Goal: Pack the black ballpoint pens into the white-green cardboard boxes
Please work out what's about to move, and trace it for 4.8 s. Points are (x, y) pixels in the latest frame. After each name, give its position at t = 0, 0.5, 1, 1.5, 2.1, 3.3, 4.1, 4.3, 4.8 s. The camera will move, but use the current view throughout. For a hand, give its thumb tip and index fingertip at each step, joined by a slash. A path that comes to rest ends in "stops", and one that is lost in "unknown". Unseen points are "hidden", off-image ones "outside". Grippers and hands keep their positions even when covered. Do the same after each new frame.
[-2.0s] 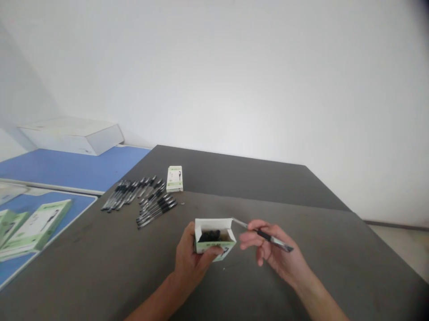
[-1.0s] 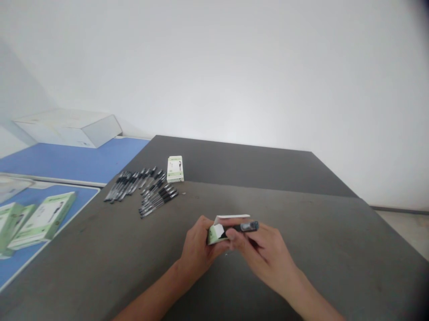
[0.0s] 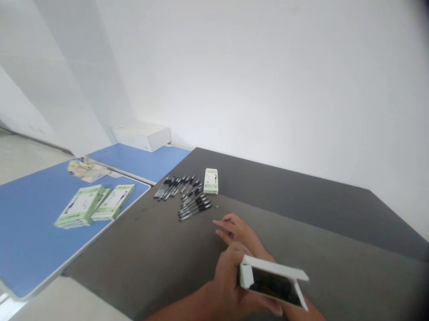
white-green cardboard pen box: (273, 283) (269, 274) (262, 260) (266, 260) (261, 257) (265, 266) (259, 253) (262, 253) (267, 260)
black ballpoint pen: (196, 213) (199, 220) (294, 241) (420, 300) (294, 262) hidden hidden hidden hidden
black ballpoint pen: hidden (195, 208) (195, 208) (195, 208) (195, 208) (194, 210) (251, 207) (324, 243) (299, 272)
left hand: outside/(252, 271) (275, 310)/(249, 264) (271, 278)/(257, 253) (272, 271)/(255, 254) (271, 270)/(257, 259) (259, 299)/(249, 261) (269, 280)/(251, 248) (272, 279)/(252, 249) (275, 283)/(253, 254)
right hand: (220, 228)/(215, 222) (203, 219)/(204, 218) (290, 236)/(286, 241) (411, 300)/(360, 289) (280, 268)/(272, 272) (202, 215)/(197, 209) (255, 212)/(249, 210) (326, 244)/(313, 239) (321, 299)/(301, 283)

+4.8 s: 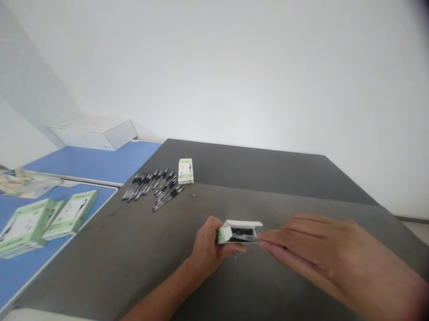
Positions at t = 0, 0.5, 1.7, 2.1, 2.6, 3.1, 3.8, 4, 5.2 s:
white-green cardboard pen box: (238, 234) (239, 241) (229, 230) (227, 230) (227, 231) (244, 240) (250, 255) (251, 259) (251, 263)
left hand: (244, 252)/(226, 232) (254, 261)/(235, 240) (238, 242)/(228, 230) (238, 240)/(227, 231) (229, 222)/(224, 221) (245, 222)/(234, 209) (249, 237)/(247, 228) (251, 239)/(249, 230) (253, 247)/(244, 216)
right hand: (271, 255)/(257, 247) (247, 232)/(258, 239) (240, 244)/(239, 242) (237, 237)/(234, 231) (258, 220)/(262, 196) (254, 224)/(245, 214) (261, 221)/(255, 214) (262, 216)/(255, 210) (258, 229)/(251, 226)

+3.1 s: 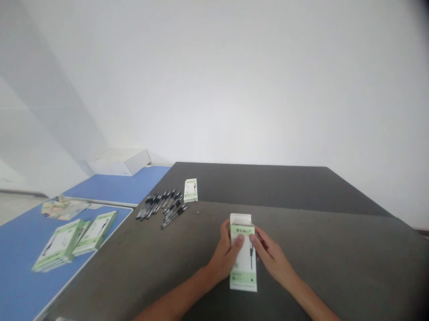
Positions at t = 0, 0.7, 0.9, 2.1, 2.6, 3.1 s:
white-green cardboard pen box: (243, 255) (249, 270) stops
left hand: (241, 235)/(234, 224) (247, 251)/(246, 243) (249, 253)/(248, 245) (251, 261)/(243, 231) (251, 266)/(251, 240) (252, 267)/(251, 240)
right hand: (251, 238)/(244, 230) (258, 235)/(255, 230) (258, 230)/(255, 226) (256, 244)/(250, 240) (256, 256)/(253, 247) (257, 250)/(250, 243)

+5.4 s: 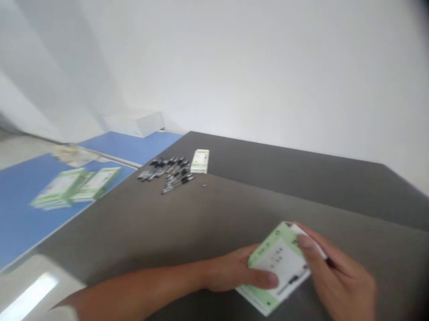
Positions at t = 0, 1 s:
white-green cardboard pen box: (280, 267) (280, 287)
left hand: (290, 298)/(291, 278) outside/(283, 317)

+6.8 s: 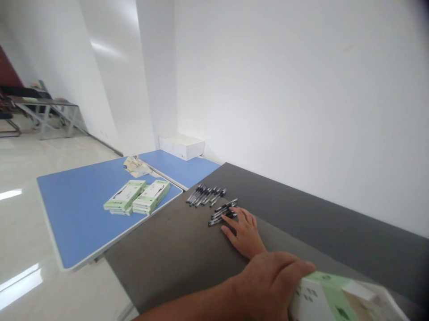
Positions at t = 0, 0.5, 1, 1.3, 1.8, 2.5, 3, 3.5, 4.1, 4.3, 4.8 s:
white-green cardboard pen box: (342, 301) (345, 310) (328, 291) (318, 295) outside outside outside outside outside outside (318, 294)
black ballpoint pen: (223, 219) (229, 231) outside outside outside outside hidden hidden hidden hidden hidden
black ballpoint pen: hidden (227, 218) (227, 218) (227, 218) (227, 218) (227, 218) (227, 218) (227, 218) (229, 223) (242, 228) outside
left hand: outside/(312, 266) outside/(309, 263) outside/(303, 258) (294, 312)/(306, 265) (292, 314)/(326, 285) outside/(330, 296) outside/(329, 296) outside/(320, 308) outside/(321, 300) outside/(313, 286) outside/(306, 270)
right hand: (224, 227)/(221, 217) (230, 227)/(230, 230) (355, 278)/(339, 278) outside/(419, 309) outside outside outside (270, 260)/(264, 247) (232, 225)/(229, 220) (244, 228)/(245, 230) (389, 313)/(355, 295)

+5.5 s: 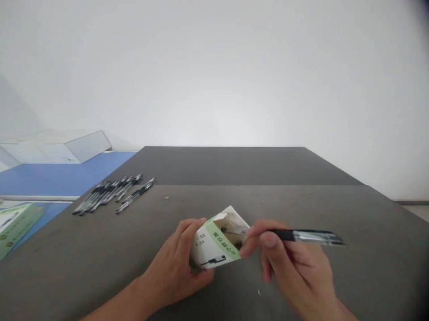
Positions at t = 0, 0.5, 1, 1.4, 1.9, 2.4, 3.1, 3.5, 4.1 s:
white-green cardboard pen box: (219, 240) (219, 240) (237, 257) (242, 228) (226, 239) (211, 235) (216, 240) (216, 232) (240, 233)
black ballpoint pen: (135, 199) (135, 199) (135, 199) (135, 201) (166, 196) (271, 185) (242, 220) hidden hidden
left hand: (202, 260)/(205, 221) (211, 266)/(208, 227) outside/(211, 242) (227, 270)/(220, 228) (214, 284)/(200, 225) (204, 258)/(201, 224) (209, 259)/(210, 225) (210, 260)/(203, 224) (220, 275)/(208, 223)
right hand: (260, 238)/(246, 247) (232, 238)/(238, 199) (175, 216)/(169, 209) (138, 206)/(136, 200) (166, 199)/(168, 199) (267, 206)/(256, 188) (232, 228)/(222, 227) (248, 217)/(255, 181) (145, 207)/(138, 200)

